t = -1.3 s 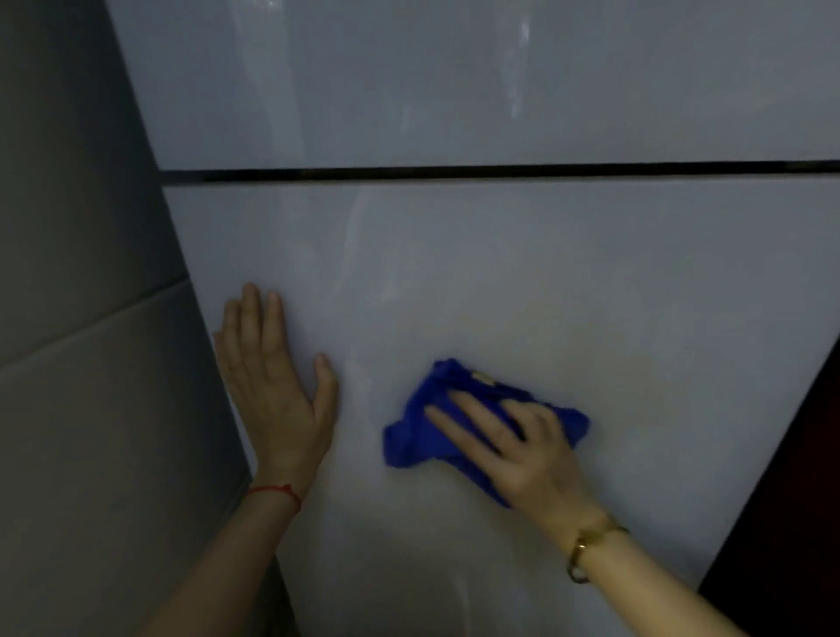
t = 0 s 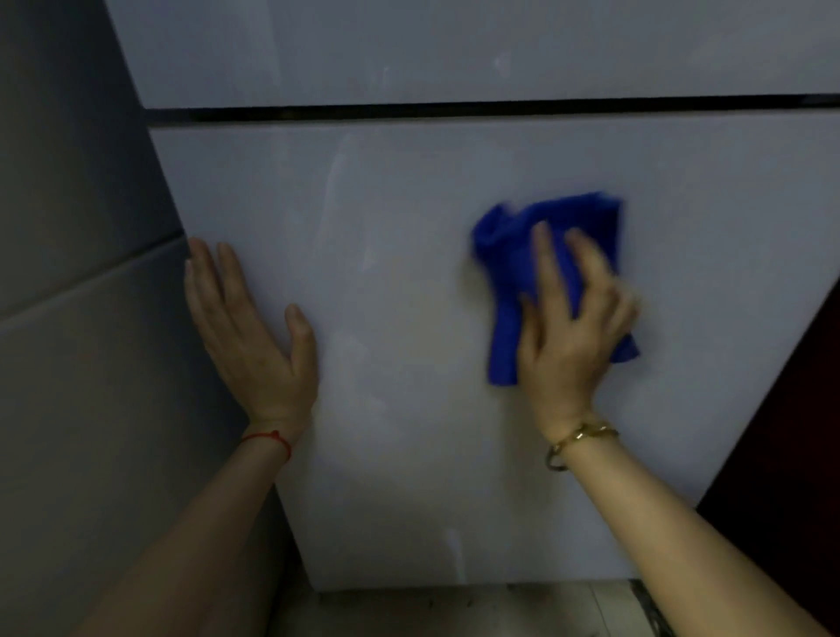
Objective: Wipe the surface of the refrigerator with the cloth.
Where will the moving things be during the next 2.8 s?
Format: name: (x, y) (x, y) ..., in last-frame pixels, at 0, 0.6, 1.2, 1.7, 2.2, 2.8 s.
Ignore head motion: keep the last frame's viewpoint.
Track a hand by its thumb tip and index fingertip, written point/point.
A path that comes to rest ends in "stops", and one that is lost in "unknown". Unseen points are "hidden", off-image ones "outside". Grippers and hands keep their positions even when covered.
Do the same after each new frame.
blue cloth: (551, 273) (462, 425) (484, 338) (566, 247) (613, 244) (500, 372)
left hand: (283, 300)/(212, 252) (281, 300)/(209, 255) (282, 302)/(212, 253) (283, 300)/(212, 253) (283, 299)/(214, 253) (286, 306)/(253, 267)
right hand: (545, 280)/(553, 229) (465, 435)/(427, 416) (483, 343)/(465, 307) (549, 250)/(563, 196) (614, 242)/(628, 189) (501, 385)/(488, 331)

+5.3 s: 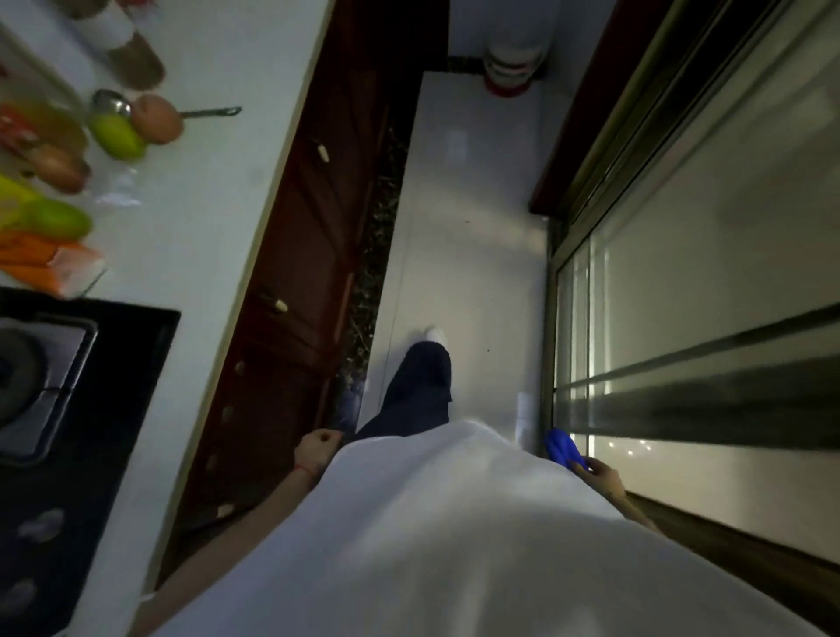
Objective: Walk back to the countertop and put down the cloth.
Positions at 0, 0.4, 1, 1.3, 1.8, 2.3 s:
blue cloth: hidden (565, 272) (559, 69) (505, 12) outside outside
left hand: (340, 437)/(346, 444) (363, 235)/(366, 243) (379, 99)/(380, 114) (375, 49)/(382, 64) (313, 6)/(330, 42) outside/(284, 9)

